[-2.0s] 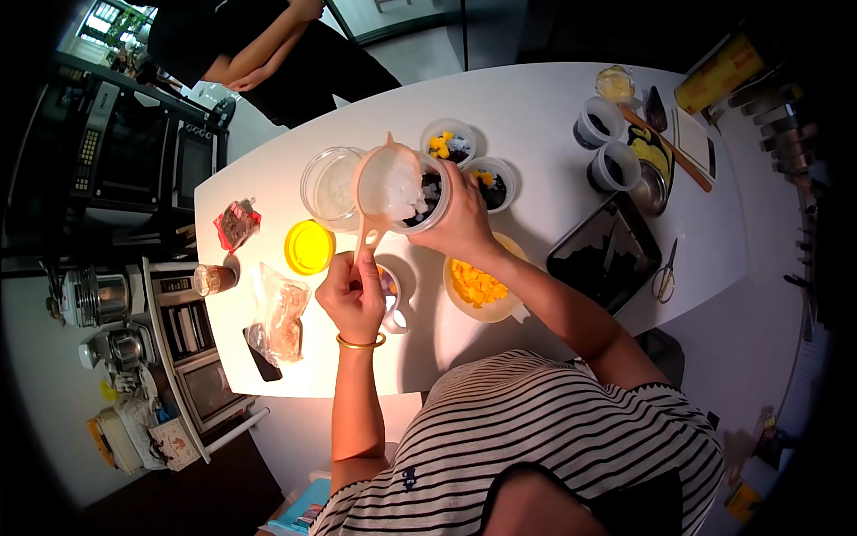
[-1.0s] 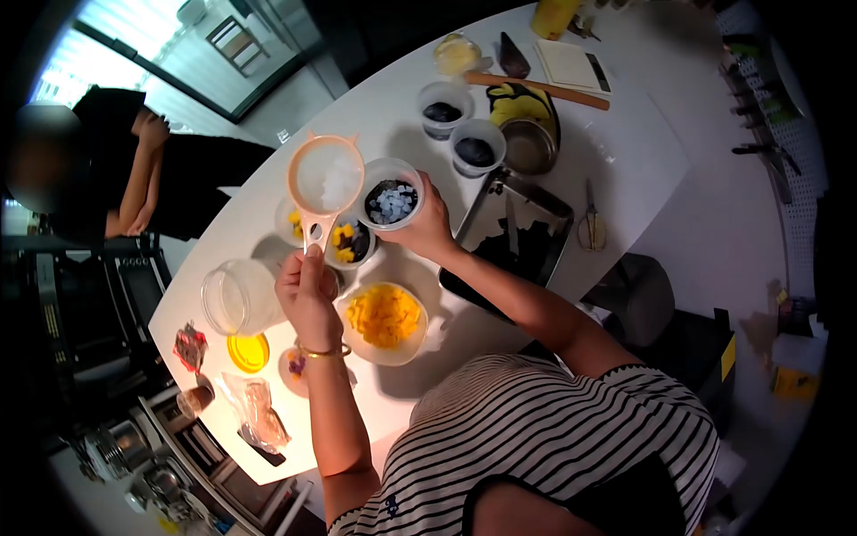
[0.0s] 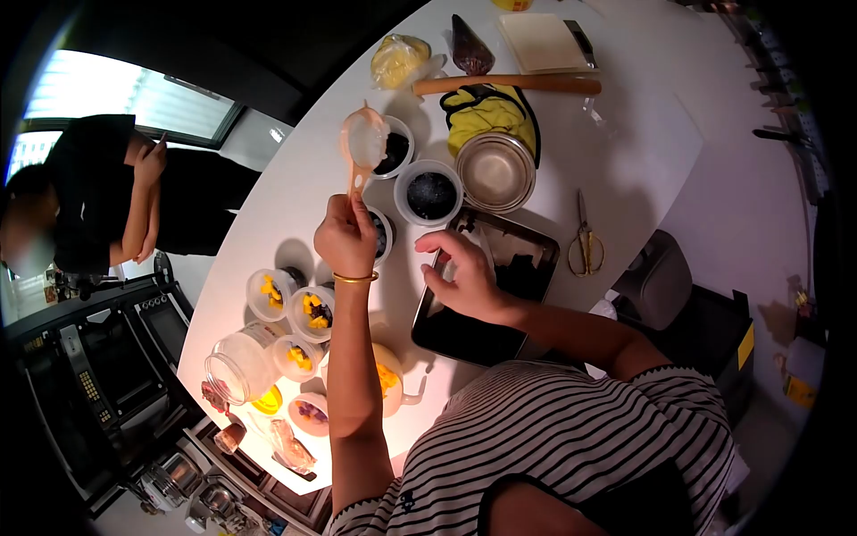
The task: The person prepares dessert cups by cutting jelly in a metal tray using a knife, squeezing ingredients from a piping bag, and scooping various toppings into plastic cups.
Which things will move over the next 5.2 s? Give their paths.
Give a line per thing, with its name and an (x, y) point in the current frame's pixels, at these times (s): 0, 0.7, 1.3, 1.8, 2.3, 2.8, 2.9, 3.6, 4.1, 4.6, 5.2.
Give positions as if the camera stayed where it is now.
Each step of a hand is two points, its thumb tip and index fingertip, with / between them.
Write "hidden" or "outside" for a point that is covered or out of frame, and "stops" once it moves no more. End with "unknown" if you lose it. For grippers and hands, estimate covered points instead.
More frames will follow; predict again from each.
peach plastic strainer: (364, 143) (353, 147) (397, 201) (392, 201) (388, 202) (315, 222) (318, 200) (325, 164) (206, 404) (232, 378) (371, 283)
left hand: (355, 193)/(353, 206) (348, 200)/(353, 218) (384, 257)/(381, 266) (383, 258)/(382, 269) (379, 258)/(381, 274) (322, 280)/(332, 286) (326, 264)/(334, 271) (317, 231)/(333, 243) (240, 432)/(240, 427) (255, 427)/(239, 419) (370, 367)/(380, 365)
right hand: (427, 268)/(423, 244) (442, 230)/(457, 170) (430, 234)/(446, 173) (431, 234)/(448, 173) (432, 234)/(449, 174) (443, 237)/(454, 183) (444, 238)/(456, 183) (471, 241)/(480, 199) (526, 279)/(525, 252) (527, 354)/(536, 342) (597, 261)/(606, 247)

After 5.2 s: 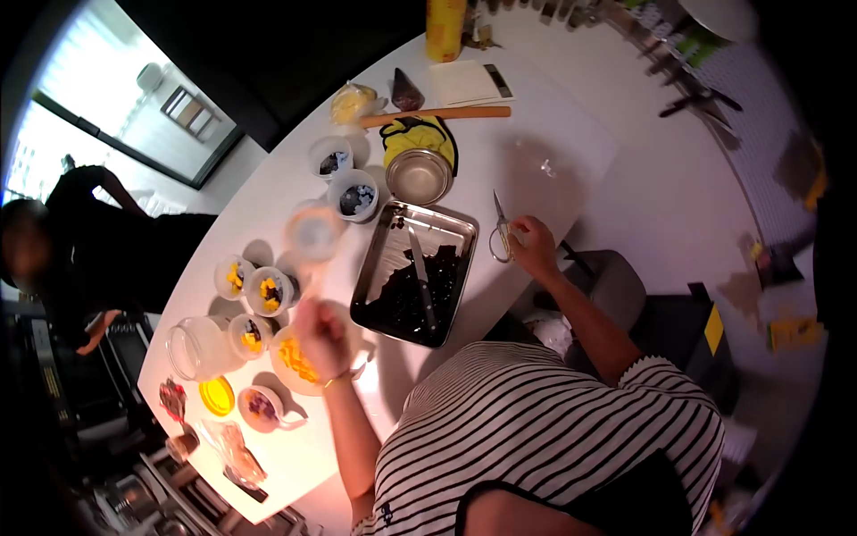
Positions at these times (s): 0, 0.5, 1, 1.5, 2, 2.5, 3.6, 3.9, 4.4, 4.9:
peach plastic strainer: (313, 239) (432, 179) (432, 179) (432, 179) (432, 179) (432, 179) hidden hidden (410, 181) (429, 149)
clear plastic cup of jelly: (312, 226) (312, 226) (312, 226) (312, 226) (312, 226) (312, 226) (295, 248) (288, 252) stops
clear plastic cup of jelly: (354, 196) (354, 196) (354, 196) (354, 196) (354, 196) (354, 196) (341, 217) (329, 227) stops
clear plastic cup of jelly: (332, 158) (332, 158) (332, 158) (332, 158) (332, 158) (332, 158) (301, 195) (290, 203) stops
gold-handled scissors: (502, 230) (503, 226) (509, 173) stops
metal tray of black jelly: (415, 273) (415, 273) (415, 273) (410, 274) (402, 284) (400, 289) (405, 295) stops
black-handled knife: (422, 276) (422, 276) (418, 277) (427, 275) (438, 248) (450, 264) stops
left hand: (305, 302)/(314, 303) (470, 237)/(453, 227) (428, 309)/(420, 312) (449, 290)/(444, 301) (467, 255)/(460, 273) (445, 290)/(440, 297) (390, 349)/(378, 342) (320, 437)/(307, 435) (223, 378)/(212, 368) (340, 287)/(331, 276)
right hand: (509, 236)/(515, 224) (509, 243)/(508, 218) (512, 180)/(511, 166) (467, 240)/(467, 231) (465, 239)/(466, 245) (466, 236)/(464, 228) (307, 167)/(306, 162) (319, 168)/(319, 160) (437, 200)/(438, 197) (394, 100)/(408, 82)

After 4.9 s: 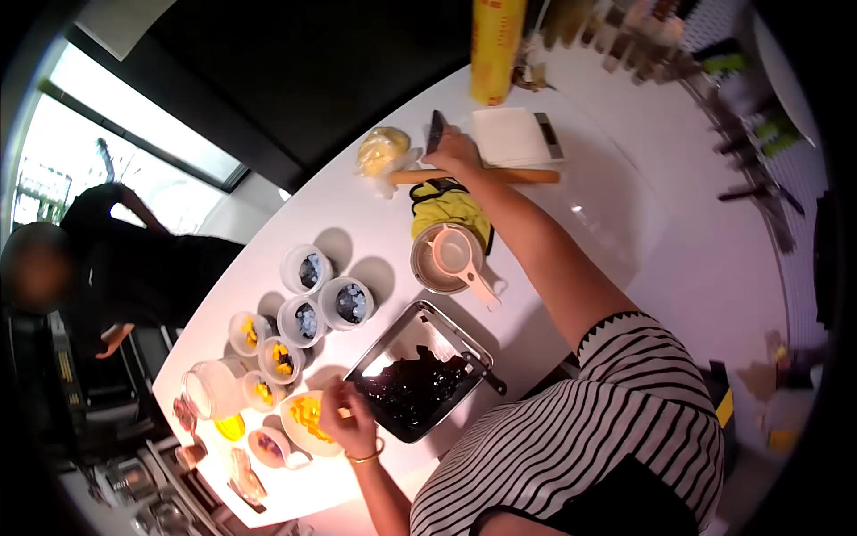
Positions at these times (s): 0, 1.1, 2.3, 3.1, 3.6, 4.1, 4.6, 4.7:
piping bag of dark purple filling: (437, 133) (428, 329) (380, 344) (367, 278) stops
left hand: (347, 390)/(339, 378) (442, 333)/(444, 293) (406, 365)/(341, 318) (365, 289)/(332, 259) (347, 279)/(323, 268) (357, 277)/(333, 266) (360, 279)/(341, 274) (361, 280)/(341, 275)
right hand: (428, 155)/(446, 133) (473, 334)/(452, 351) (358, 343)/(322, 286) (338, 230)/(312, 235) (326, 234)/(338, 270) (328, 228)/(343, 263) (323, 229)/(345, 261) (320, 229)/(344, 261)

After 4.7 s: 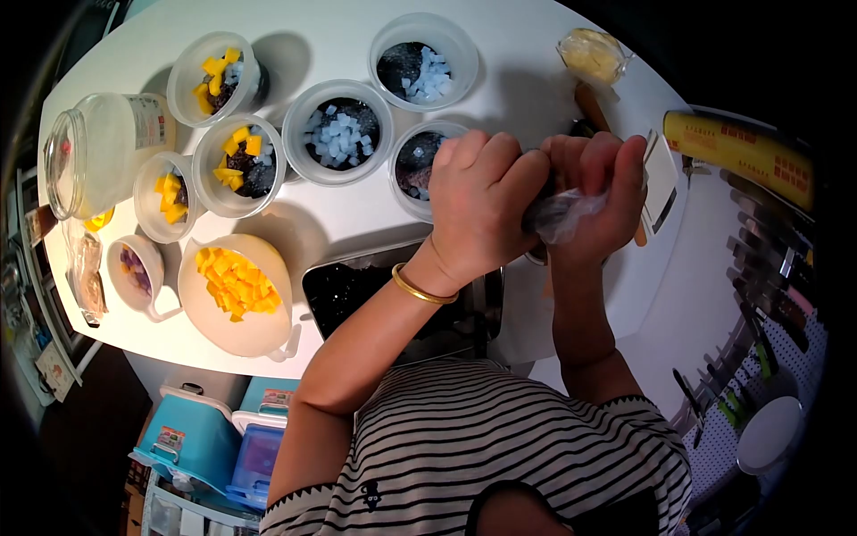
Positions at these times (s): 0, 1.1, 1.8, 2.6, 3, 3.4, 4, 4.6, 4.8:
piping bag of dark purple filling: (548, 205) (536, 196) (417, 133) (433, 250) (555, 342) (513, 123) (431, 118) (378, 114) (403, 108)
left hand: (535, 199)/(538, 173) (533, 196)/(531, 157) (438, 129)/(409, 76) (442, 263)/(433, 213) (579, 240)/(577, 187) (488, 120)/(453, 5) (451, 82)/(383, 54) (425, 80)/(367, 61) (436, 81)/(390, 60)
right hand: (653, 144)/(593, 190) (634, 134)/(576, 176) (490, 262)/(559, 169) (537, 255)/(561, 244) (719, 515)/(524, 421) (663, 51)/outside (531, 27)/(388, 56) (404, 21)/(394, 114) (486, 15)/(426, 111)

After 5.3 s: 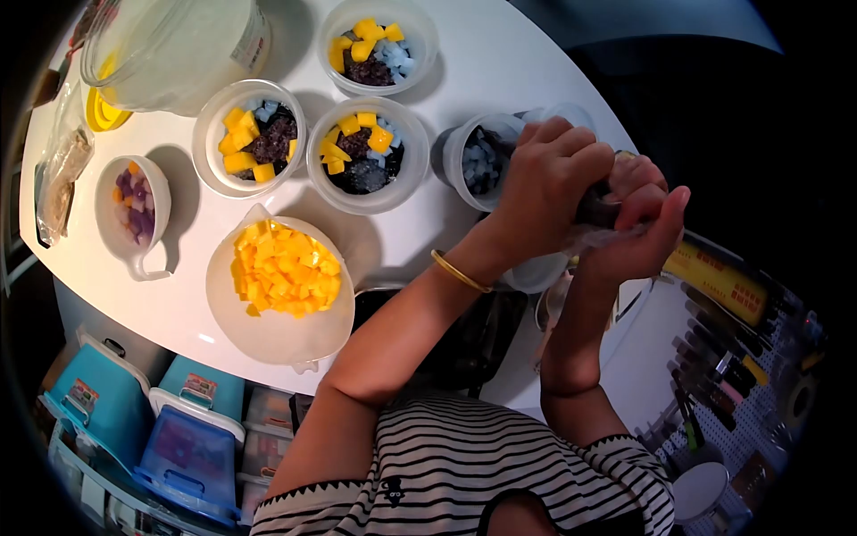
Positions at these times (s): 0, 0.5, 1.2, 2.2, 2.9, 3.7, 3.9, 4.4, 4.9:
piping bag of dark purple filling: (596, 209) (598, 208) (600, 194) (640, 140) (697, 235) (652, 184) (651, 178) stops
left hand: (611, 205)/(596, 172) (612, 205)/(596, 176) (615, 196)/(596, 166) (638, 174)/(623, 98) (682, 259)/(709, 197) (642, 175)/(652, 160) (642, 174)/(651, 156) (643, 180)/(650, 164) (642, 183)/(648, 162)
right hand: (690, 197)/(627, 222) (697, 191)/(634, 221) (692, 171)/(640, 201) (707, 167)/(660, 153) (754, 253)/(749, 198) (704, 169)/(673, 167) (705, 160)/(677, 162) (698, 152)/(672, 156) (697, 149)/(672, 151)

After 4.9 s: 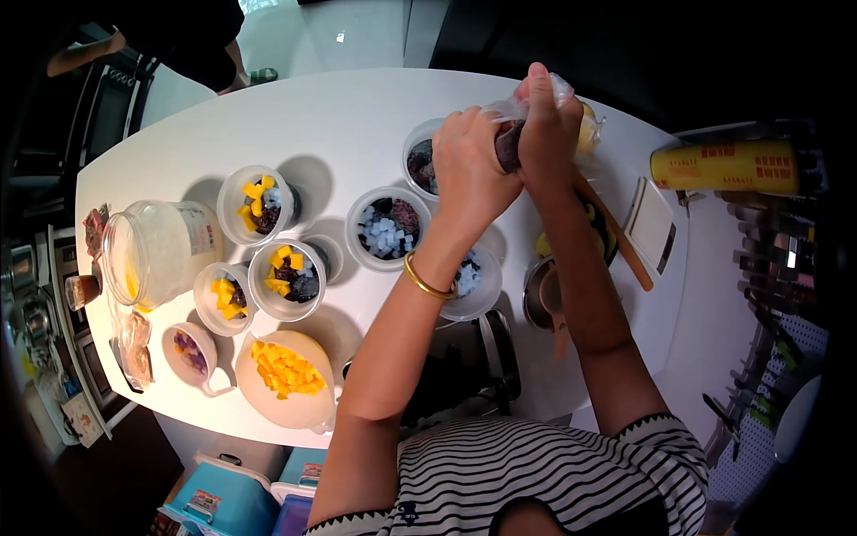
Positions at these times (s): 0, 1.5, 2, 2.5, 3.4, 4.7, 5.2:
piping bag of dark purple filling: (509, 142) (579, 201) (663, 434) (615, 446) (608, 428) (584, 414) (588, 398)
left hand: (521, 150)/(505, 127) (587, 149)/(572, 139) (714, 371)/(707, 368) (665, 421)/(646, 418) (650, 407)/(639, 411) (611, 434)/(621, 398) (616, 397)/(617, 379)
right hand: (538, 68)/(518, 95) (648, 88)/(581, 62) (765, 362)/(733, 336) (672, 378)/(660, 367) (685, 353)/(657, 367) (651, 356)/(625, 366) (569, 410)/(563, 408)

